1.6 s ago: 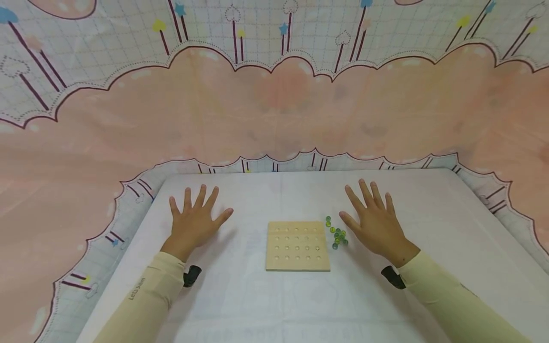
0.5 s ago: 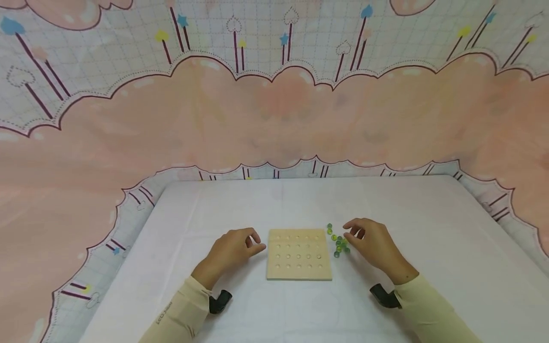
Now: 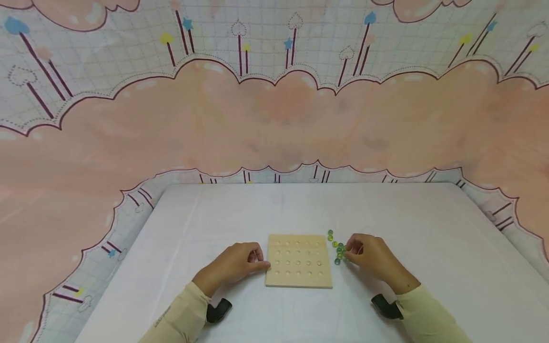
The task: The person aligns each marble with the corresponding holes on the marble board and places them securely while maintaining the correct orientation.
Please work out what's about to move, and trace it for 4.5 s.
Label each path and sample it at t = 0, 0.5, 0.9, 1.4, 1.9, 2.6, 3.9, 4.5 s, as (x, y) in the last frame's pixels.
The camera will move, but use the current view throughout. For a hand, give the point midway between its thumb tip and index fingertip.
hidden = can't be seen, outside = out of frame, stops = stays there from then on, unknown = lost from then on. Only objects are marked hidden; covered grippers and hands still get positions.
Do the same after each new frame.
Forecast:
left hand: (260, 264) (259, 263) (260, 262) (261, 262) (265, 252) unknown
right hand: (340, 254) (343, 259) (343, 258) (342, 256) (342, 256) (342, 256) (333, 256) (325, 261)

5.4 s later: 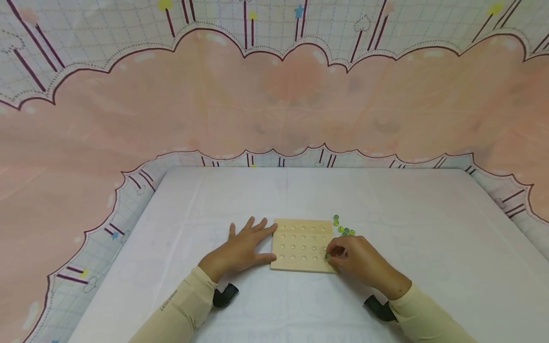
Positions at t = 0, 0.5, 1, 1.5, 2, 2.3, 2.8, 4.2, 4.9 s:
green glass marble: hidden hidden hidden hidden hidden hidden (345, 242) (344, 241) (331, 241)
right hand: (322, 259) (321, 260) (321, 261) (328, 252) (335, 247) (337, 246) (340, 245) (338, 244) (327, 243)

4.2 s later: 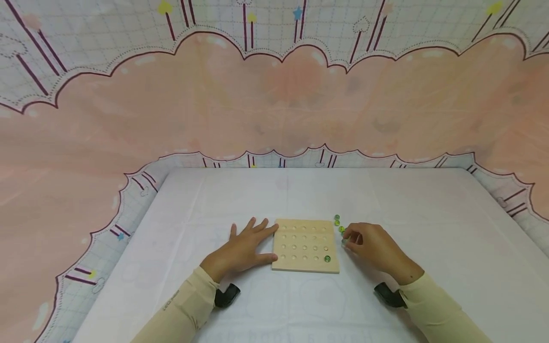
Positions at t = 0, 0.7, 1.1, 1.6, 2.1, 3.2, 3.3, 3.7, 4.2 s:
green glass marble: (344, 241) (331, 240) (328, 243) (326, 248) stops
right hand: (339, 244) (327, 243) (325, 245) (322, 249) (321, 251) (327, 240) (328, 240) (336, 235) (342, 233)

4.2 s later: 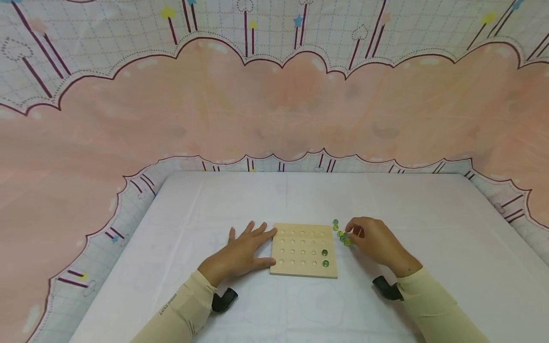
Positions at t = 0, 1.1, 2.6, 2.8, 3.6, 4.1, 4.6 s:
green glass marble: hidden (352, 242) (351, 241) (350, 240) (336, 237) (327, 240) (323, 242)
right hand: (341, 236) (345, 239) (346, 245) (344, 245) (331, 240) (323, 242) (319, 244)

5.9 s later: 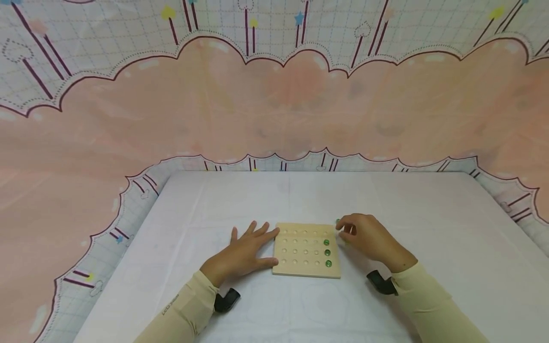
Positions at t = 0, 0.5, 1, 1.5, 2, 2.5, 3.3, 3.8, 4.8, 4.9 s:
yellow-green glass marble: hidden hidden (354, 236) (354, 236) (354, 235) (354, 234) (353, 230) (348, 227) (326, 229) (325, 229)
right hand: (333, 234) (341, 230) (345, 231) (348, 235) (349, 236) (348, 238) (348, 232) (341, 229) (321, 230) (320, 230)

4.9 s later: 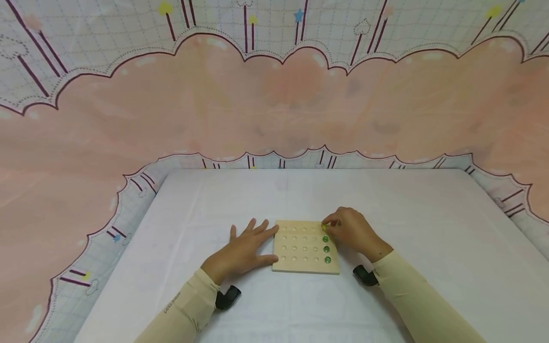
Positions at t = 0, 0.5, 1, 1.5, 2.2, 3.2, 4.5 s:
right hand: (319, 228) (318, 230) (318, 229) (332, 218) (338, 219) (343, 231) (343, 229)

